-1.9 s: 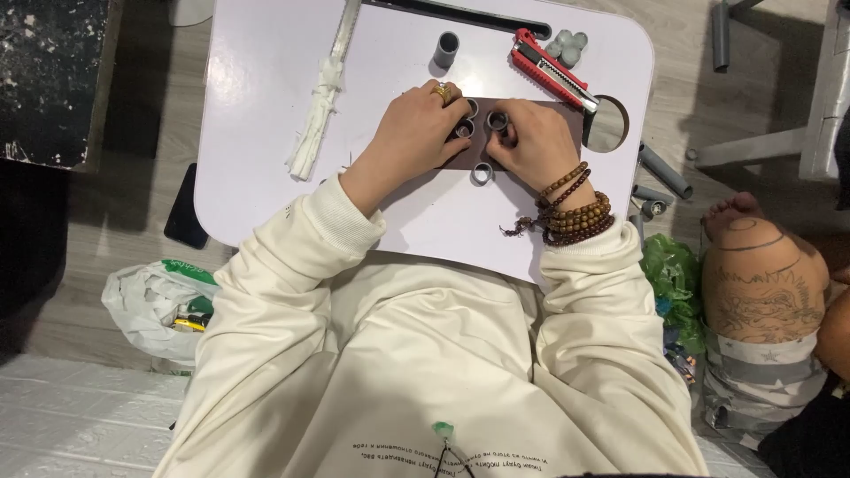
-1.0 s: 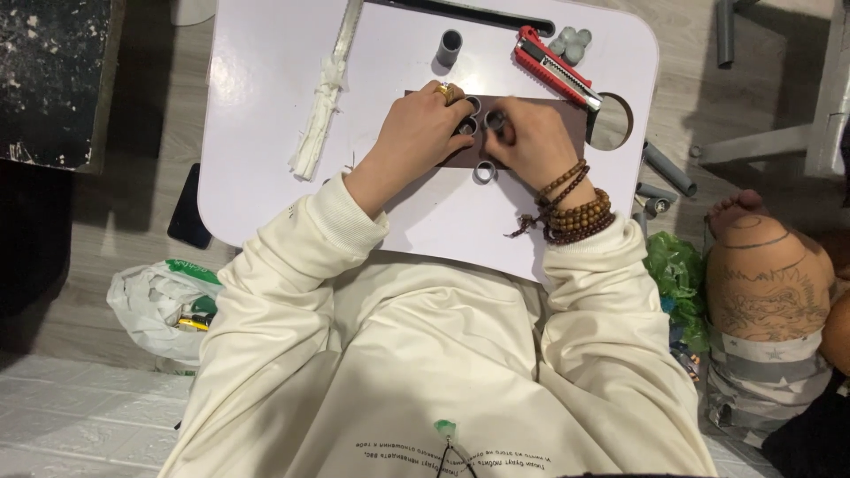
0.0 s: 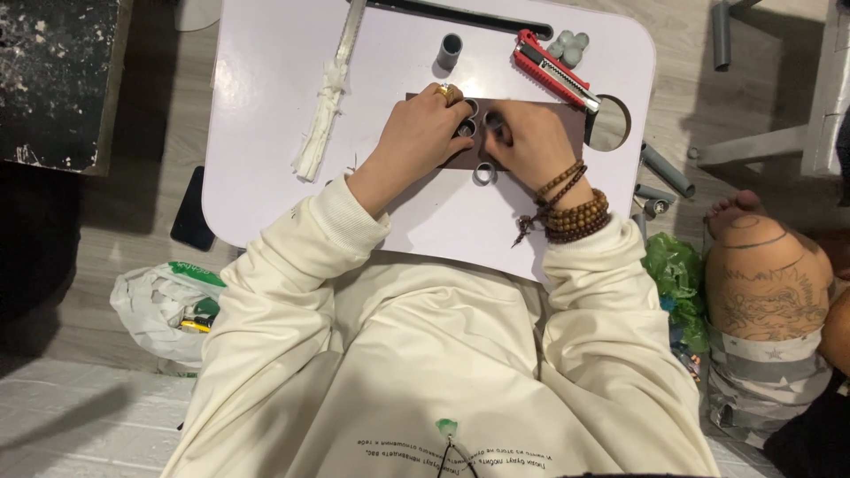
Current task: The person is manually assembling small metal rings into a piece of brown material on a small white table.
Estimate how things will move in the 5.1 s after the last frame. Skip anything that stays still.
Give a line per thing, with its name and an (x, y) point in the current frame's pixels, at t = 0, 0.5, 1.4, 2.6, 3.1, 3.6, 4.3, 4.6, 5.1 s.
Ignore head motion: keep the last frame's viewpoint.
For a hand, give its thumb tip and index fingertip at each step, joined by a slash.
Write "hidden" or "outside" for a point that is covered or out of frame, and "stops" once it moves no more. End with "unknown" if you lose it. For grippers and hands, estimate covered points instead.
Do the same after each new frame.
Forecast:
short gray pipe piece: (494, 122) (512, 113) (504, 124) (505, 120) (502, 118) (507, 120) (503, 114) (502, 116) (491, 130)
right hand: (493, 133)/(488, 111) (502, 121)/(511, 100) (497, 138)/(502, 117) (501, 132)/(508, 111) (496, 129)/(505, 106) (500, 131)/(507, 113) (498, 126)/(503, 104) (496, 126)/(502, 105) (486, 141)/(490, 119)

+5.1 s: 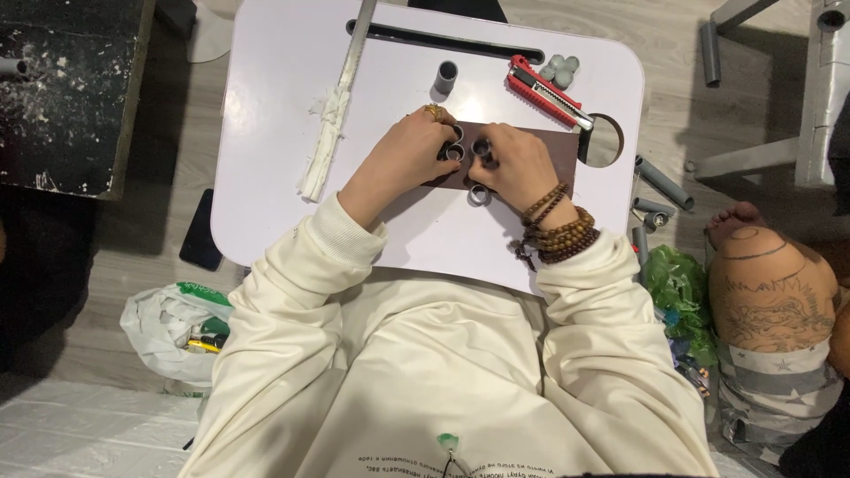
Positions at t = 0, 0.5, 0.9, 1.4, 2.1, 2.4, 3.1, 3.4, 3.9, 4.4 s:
short gray pipe piece: (482, 149) (498, 130) (484, 136) (499, 132) (492, 136) (493, 139) (495, 128) (496, 128) (487, 142) (491, 127)
right hand: (478, 159)/(481, 138) (492, 140)/(498, 121) (479, 150)/(483, 127) (491, 144)/(499, 125) (484, 147)/(494, 128) (484, 147)/(493, 127) (492, 134)/(493, 117) (491, 137)/(496, 121) (484, 152)/(486, 132) (491, 138)/(487, 118)

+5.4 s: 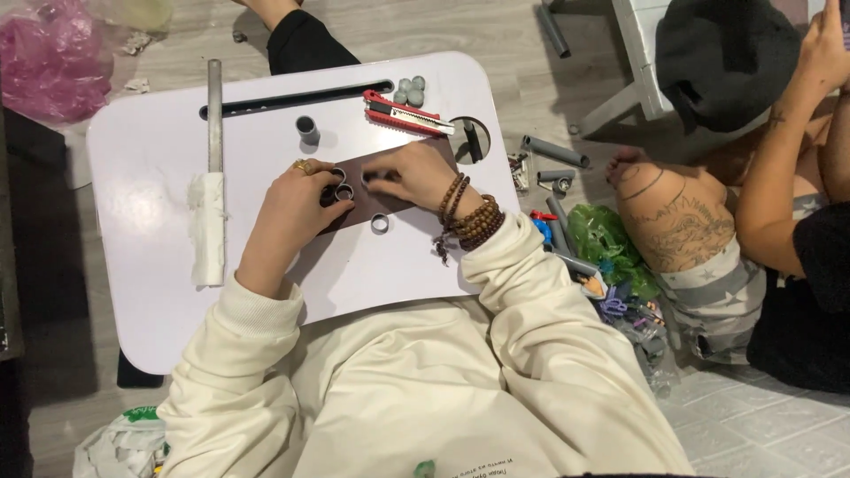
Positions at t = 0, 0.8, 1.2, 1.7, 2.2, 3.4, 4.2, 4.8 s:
short gray pipe piece: (371, 178) (377, 167) (373, 170) (401, 177) (415, 154) (400, 182) (407, 174) (384, 176)
pair of short gray pipe pieces: (340, 185) (342, 187) (345, 182) (346, 186) (353, 185) (352, 187) (349, 190) (364, 186)
left hand: (348, 206)/(338, 182) (350, 205)/(339, 183) (355, 202)/(342, 179) (354, 202)/(342, 177) (364, 207)/(350, 170) (362, 212)/(346, 184) (360, 209)/(349, 184) (371, 207)/(361, 178)
right hand: (371, 188)/(364, 172) (382, 177)/(374, 161) (376, 180)/(365, 162) (405, 188)/(395, 172) (413, 163)/(415, 150) (401, 192)/(399, 178) (404, 184)/(403, 165) (385, 185)/(381, 168)

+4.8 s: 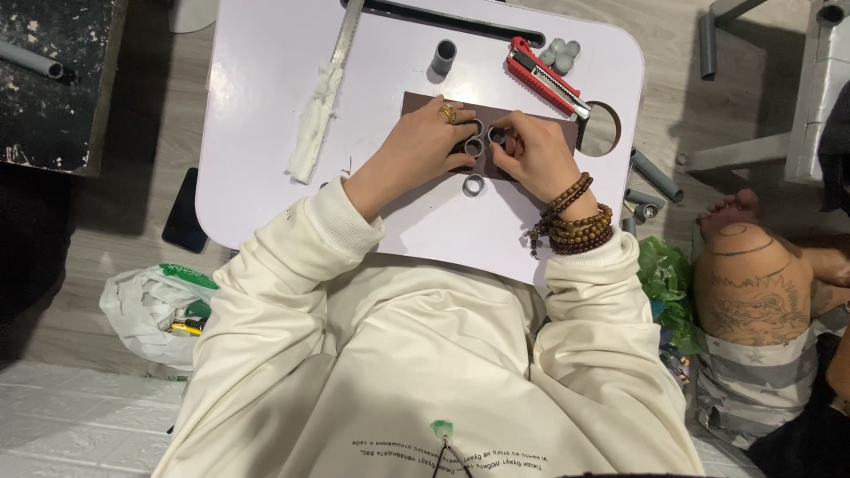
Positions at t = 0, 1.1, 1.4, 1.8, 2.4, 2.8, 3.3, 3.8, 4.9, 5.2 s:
short gray pipe piece: (498, 135) (486, 130) (483, 128) (478, 130) (477, 133) (501, 128) (491, 142) (501, 137) (509, 128) (516, 130)
right hand: (495, 145)/(498, 126) (485, 146)/(492, 119) (482, 142)/(489, 114) (476, 140)/(483, 115) (474, 143)/(479, 114) (492, 138)/(504, 122) (479, 150)/(491, 130) (491, 145)/(501, 126) (499, 136)/(507, 122) (501, 139)/(510, 121)

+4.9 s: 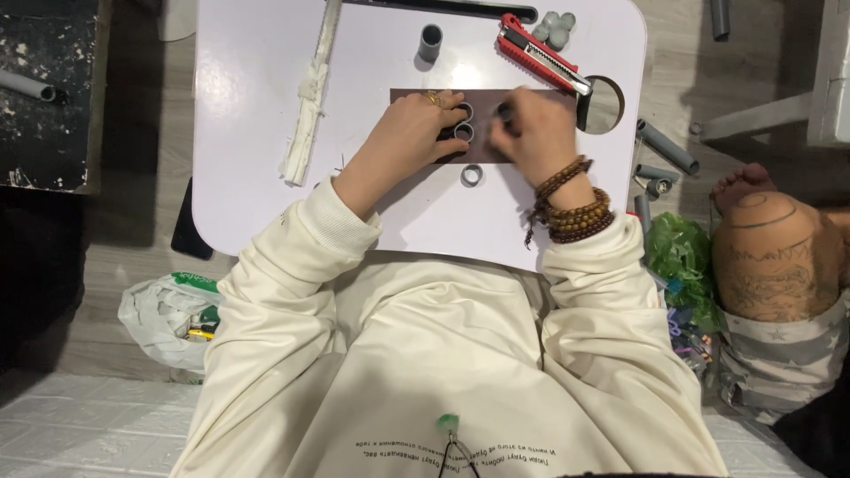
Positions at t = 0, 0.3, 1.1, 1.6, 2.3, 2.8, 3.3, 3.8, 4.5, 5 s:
short gray pipe piece: (506, 112) (514, 113) (507, 129) (505, 127) (490, 128) (484, 126) (491, 115) (495, 121) stops
right hand: (496, 120)/(503, 105) (499, 123)/(507, 104) (497, 141)/(509, 124) (493, 137)/(508, 119) (492, 140)/(491, 109) (489, 137)/(482, 112) (492, 124)/(491, 99) (502, 134)/(496, 114) (486, 138)/(493, 121) (493, 141)/(497, 111)

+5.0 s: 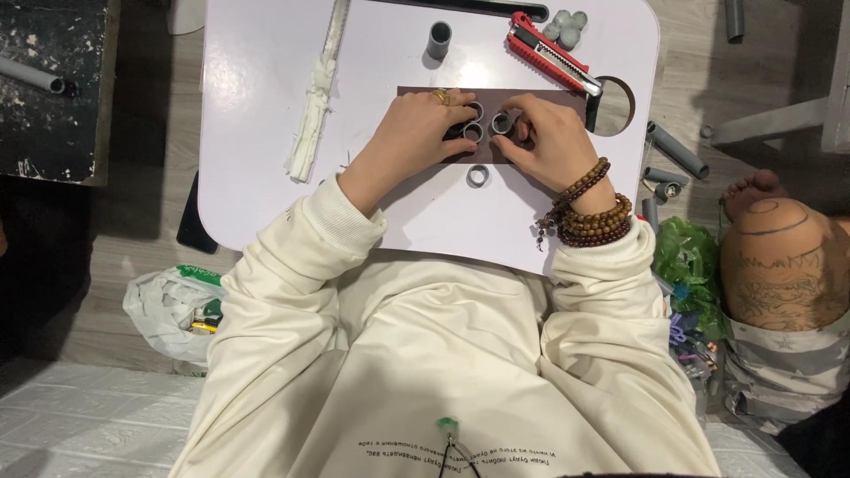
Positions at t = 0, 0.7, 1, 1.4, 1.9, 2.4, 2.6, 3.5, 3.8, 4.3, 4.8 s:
short gray pipe piece: (503, 123) (504, 126) (500, 119) (497, 106) (496, 96) (502, 101) (504, 110) (498, 88) (498, 88) (513, 102) (508, 93)
pair of short gray pipe pieces: (473, 122) (472, 120) (470, 119) (472, 113) (472, 113) (473, 108) (472, 103) (477, 107) (476, 103) stops
left hand: (470, 145)/(471, 113) (473, 144)/(474, 111) (473, 143)/(475, 111) (473, 141)/(474, 110) (471, 139)/(473, 104) (475, 135)/(473, 101) (475, 132)/(476, 99) (478, 132)/(482, 99) (474, 131)/(477, 99) (476, 126)/(479, 94) (478, 126)/(480, 92)
right hand: (501, 139)/(506, 108) (499, 133)/(500, 115) (495, 130)/(495, 108) (494, 115)/(502, 97) (494, 109)/(501, 90) (497, 115)/(506, 92) (499, 125)/(507, 103) (497, 103)/(506, 90) (491, 103)/(500, 85) (500, 114)/(514, 90) (499, 104)/(511, 84)

